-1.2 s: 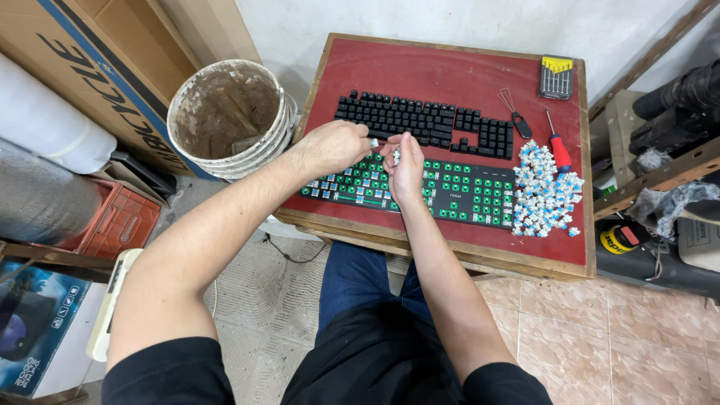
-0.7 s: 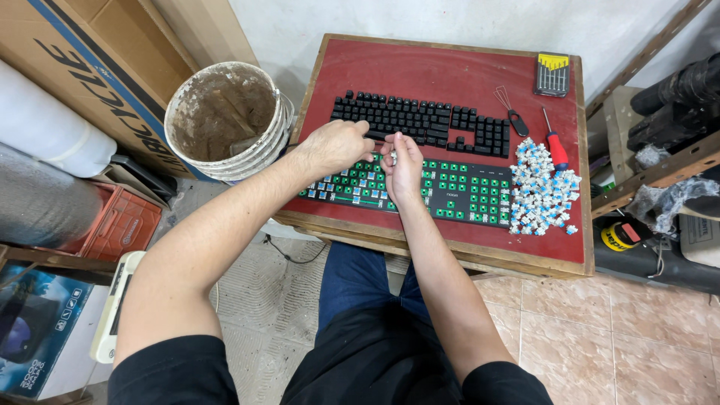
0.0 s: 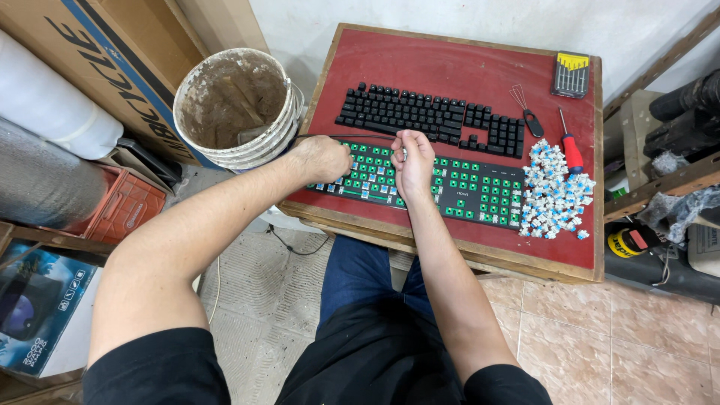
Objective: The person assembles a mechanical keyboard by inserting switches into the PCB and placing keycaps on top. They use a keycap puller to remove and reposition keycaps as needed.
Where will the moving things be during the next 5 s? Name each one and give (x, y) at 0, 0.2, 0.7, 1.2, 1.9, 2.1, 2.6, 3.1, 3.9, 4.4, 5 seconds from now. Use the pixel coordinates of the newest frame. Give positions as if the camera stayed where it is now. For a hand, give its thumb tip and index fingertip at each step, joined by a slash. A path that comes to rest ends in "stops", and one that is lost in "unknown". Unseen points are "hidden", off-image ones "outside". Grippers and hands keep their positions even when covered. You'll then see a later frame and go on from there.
left hand: (347, 173)/(338, 167) (350, 170)/(341, 166) (348, 179)/(344, 168) (396, 156)/(389, 149) (377, 180)/(367, 171) (378, 180)/(366, 173) (379, 176)/(369, 173) (375, 180)/(365, 177) (377, 174)/(368, 172) (375, 174)/(370, 174) (392, 151)/(378, 149)

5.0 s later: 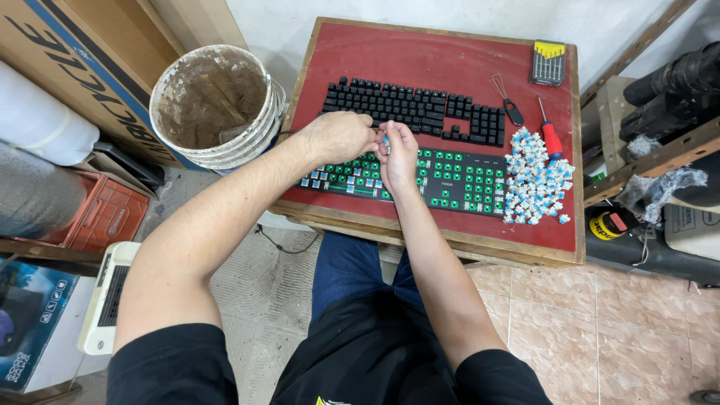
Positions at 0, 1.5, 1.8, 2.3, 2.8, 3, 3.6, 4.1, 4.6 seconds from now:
small metal switch puller: (375, 128) hidden (375, 126) (314, 139) (318, 142) (319, 143) (324, 146) (376, 133) (366, 131)
single blue and white keyboard switch: hidden hidden hidden hidden hidden hidden (329, 148) (379, 136) hidden
left hand: (378, 144)/(364, 142) (375, 144)/(365, 142) (376, 146)/(363, 139) (309, 163)/(302, 154) (316, 164)/(311, 156) (319, 160)/(314, 161) (317, 154)/(314, 158) (374, 142)/(368, 146) (372, 144)/(361, 152)
right hand: (392, 121)/(382, 125) (393, 121)/(381, 126) (387, 123)/(383, 125) (389, 122)/(384, 125) (389, 122)/(385, 126) (389, 122)/(383, 126) (386, 123)/(382, 126) (386, 125)/(382, 127) (406, 119)/(392, 122)

